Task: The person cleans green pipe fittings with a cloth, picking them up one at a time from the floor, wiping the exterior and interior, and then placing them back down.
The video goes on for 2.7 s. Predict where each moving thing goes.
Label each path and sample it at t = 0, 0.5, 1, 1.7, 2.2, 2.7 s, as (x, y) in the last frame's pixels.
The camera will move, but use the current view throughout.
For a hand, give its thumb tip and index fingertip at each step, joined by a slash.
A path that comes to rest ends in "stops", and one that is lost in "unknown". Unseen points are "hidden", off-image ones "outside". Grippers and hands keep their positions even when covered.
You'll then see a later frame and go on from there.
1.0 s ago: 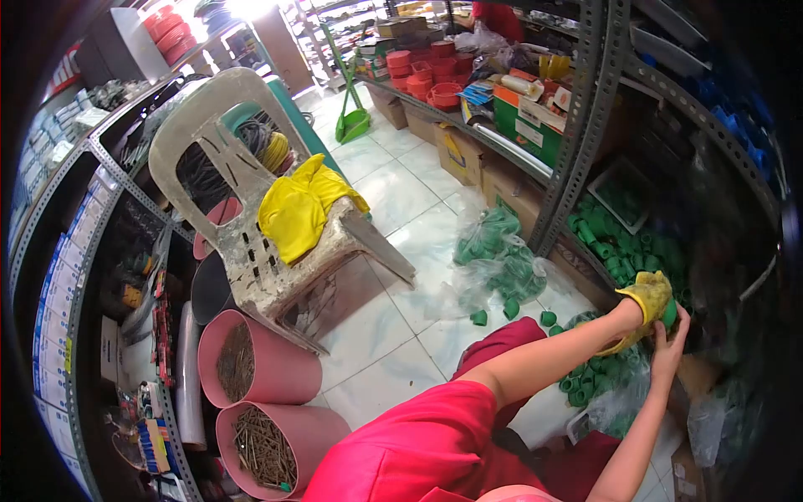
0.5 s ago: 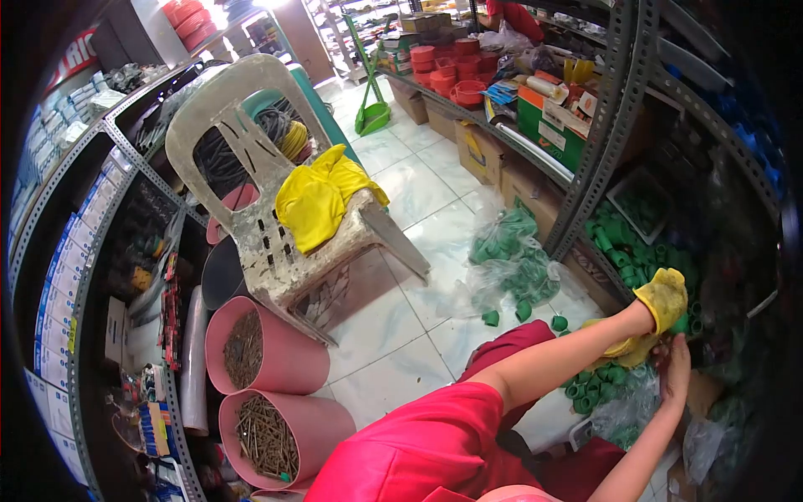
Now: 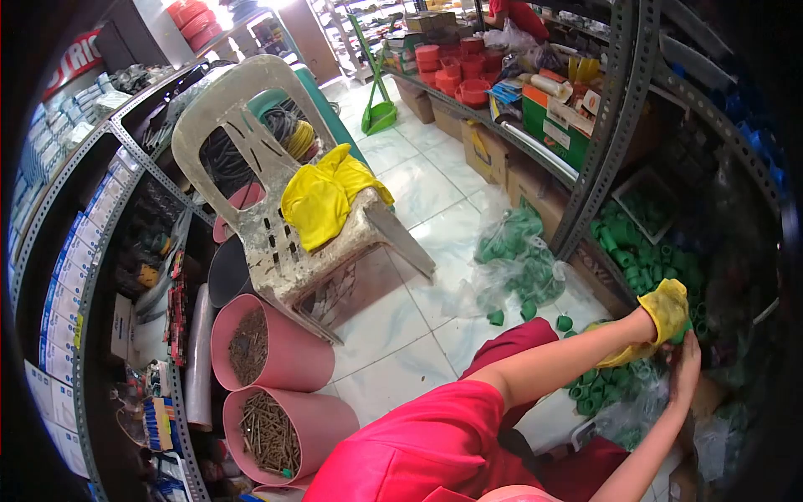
dirty yellow cloth: (664, 311) (648, 296) (651, 299) (654, 303) (635, 300) (613, 249)
green pipe fitting: (683, 331) (668, 313) (669, 318) (674, 324) (664, 324) (599, 362)
left hand: (670, 324)/(673, 317) (667, 298)/(671, 287) (670, 299)/(672, 297) (669, 309)/(670, 302) (653, 274)/(654, 276) (625, 226)/(627, 230)
right hand: (688, 329)/(679, 326) (664, 326)/(678, 306) (661, 330)/(680, 312) (681, 328)/(673, 321) (655, 338)/(673, 320) (592, 368)/(603, 365)

